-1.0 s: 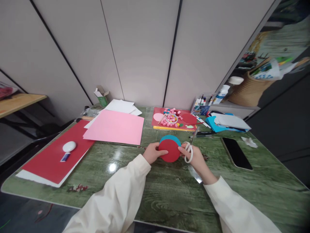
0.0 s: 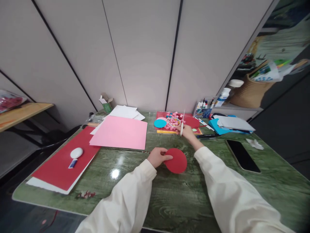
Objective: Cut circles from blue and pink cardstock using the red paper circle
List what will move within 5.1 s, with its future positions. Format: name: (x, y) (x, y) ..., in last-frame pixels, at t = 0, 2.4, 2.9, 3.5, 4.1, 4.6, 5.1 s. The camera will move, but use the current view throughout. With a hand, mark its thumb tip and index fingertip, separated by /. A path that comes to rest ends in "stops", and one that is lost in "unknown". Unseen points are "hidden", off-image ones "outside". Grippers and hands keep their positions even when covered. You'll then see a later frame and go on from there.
red paper circle: (176, 161) (169, 138) (167, 134) (174, 125) stops
white-handled scissors: (182, 126) (215, 169) stops
pink cardstock sheet: (121, 132) (121, 132) (121, 132) (121, 132) (121, 132) (124, 129) (129, 126)
left hand: (174, 158)/(173, 157) (160, 129)/(159, 128) (157, 130)/(157, 129) (162, 130)/(161, 128) (126, 145)/(128, 145) (126, 138)/(125, 138) (127, 130)/(122, 131)

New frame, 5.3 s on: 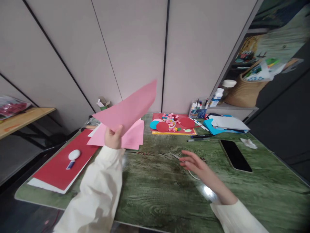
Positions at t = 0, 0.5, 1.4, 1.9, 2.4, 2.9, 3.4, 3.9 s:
pink cardstock sheet: (128, 110) (183, 136) (176, 163) (177, 160) stops
left hand: (123, 126)/(120, 120) (182, 168)/(180, 154) (170, 157)/(166, 141) (167, 150)/(167, 144) (166, 150)/(167, 144) (166, 150)/(167, 144) (166, 150)/(167, 144) (164, 148)/(165, 142)
right hand: (188, 161)/(183, 152) (192, 143)/(192, 135) (187, 147)/(187, 140) (187, 149)/(187, 144) (186, 149)/(187, 144) (186, 149)/(187, 145) (186, 148)/(187, 145) (190, 147)/(190, 142)

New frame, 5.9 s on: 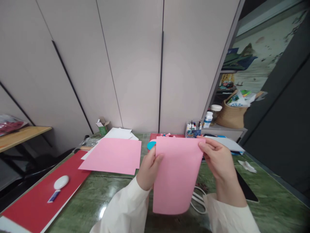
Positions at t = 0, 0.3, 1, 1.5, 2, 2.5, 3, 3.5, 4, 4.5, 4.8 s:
pink cardstock sheet: (177, 173) (180, 181) (177, 176) (177, 178) (176, 176) (175, 176) (178, 177) (175, 178) (174, 176) (173, 176) (170, 174)
left hand: (163, 153)/(165, 145) (164, 154)/(167, 148) (163, 154)/(166, 149) (163, 154)/(166, 148) (161, 152)/(165, 148) (161, 152)/(164, 148) (163, 153)/(166, 149) (161, 153)/(164, 148) (158, 151)/(162, 147) (156, 149)/(160, 146) (153, 147)/(157, 144)
right hand: (199, 143)/(198, 138) (203, 142)/(201, 135) (201, 142)/(200, 145) (202, 141)/(200, 146) (196, 144)/(199, 149) (197, 142)/(194, 145) (203, 140)/(199, 144) (198, 143)/(198, 151) (194, 144)/(195, 152) (189, 144)/(192, 153) (186, 145)/(189, 154)

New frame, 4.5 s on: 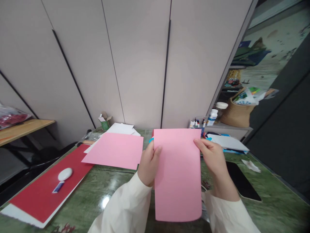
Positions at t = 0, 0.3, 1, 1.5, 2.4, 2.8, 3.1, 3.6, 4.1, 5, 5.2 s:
pink cardstock sheet: (178, 173) (175, 170) (175, 169) (174, 169) (176, 170) (174, 166) (175, 165) (175, 163) (175, 160) (175, 156) (172, 152)
left hand: (161, 145)/(165, 143) (158, 143)/(161, 140) (158, 145)/(165, 141) (158, 145)/(164, 142) (165, 154)/(156, 132) (163, 152)/(160, 135) (165, 155)/(162, 135) (164, 155)/(160, 133) (164, 154)/(166, 145) (164, 157)/(161, 134) (164, 156)/(160, 134)
right hand: (195, 141)/(197, 151) (192, 143)/(194, 152) (192, 142)/(193, 151) (191, 143)/(191, 151) (191, 143)/(197, 153) (192, 143)/(194, 150) (194, 142)/(194, 148) (192, 143)/(195, 149) (192, 143)/(194, 149) (192, 143)/(194, 148) (191, 144)/(192, 147)

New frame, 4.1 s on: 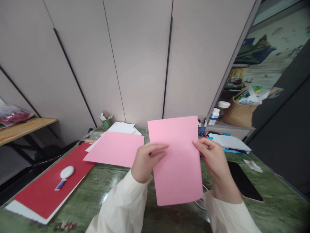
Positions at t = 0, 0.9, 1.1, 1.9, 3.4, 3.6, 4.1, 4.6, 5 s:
pink cardstock sheet: (176, 160) (176, 155) (174, 152) (175, 146) (173, 134) (169, 133) (170, 133) (169, 131) (169, 129)
left hand: (165, 153)/(167, 144) (165, 157)/(162, 133) (165, 155)/(161, 133) (166, 159)/(162, 134) (164, 154)/(163, 135) (163, 153)/(159, 131) stops

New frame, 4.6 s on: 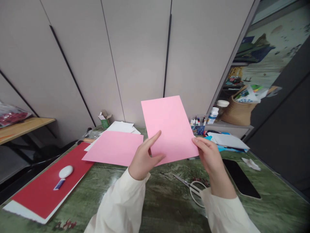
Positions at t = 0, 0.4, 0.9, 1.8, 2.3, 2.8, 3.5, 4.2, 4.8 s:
pink cardstock sheet: (169, 130) (168, 128) (165, 128) (171, 140) (169, 140) (166, 138) (183, 155) (180, 184) (175, 177)
left hand: (163, 153)/(160, 132) (163, 153)/(159, 131) (161, 151)/(156, 129) (161, 152)/(161, 134) (159, 151)/(159, 133) (158, 150)/(158, 132) (144, 135)/(145, 128) (156, 138)/(157, 146) (169, 152)/(167, 155)
right hand: (193, 140)/(191, 145) (192, 140)/(191, 146) (193, 140)/(193, 146) (193, 141)/(193, 146) (191, 141)/(189, 145) (189, 142)/(187, 147) (212, 146)/(209, 154) (194, 155)/(198, 163) (176, 153)/(173, 158)

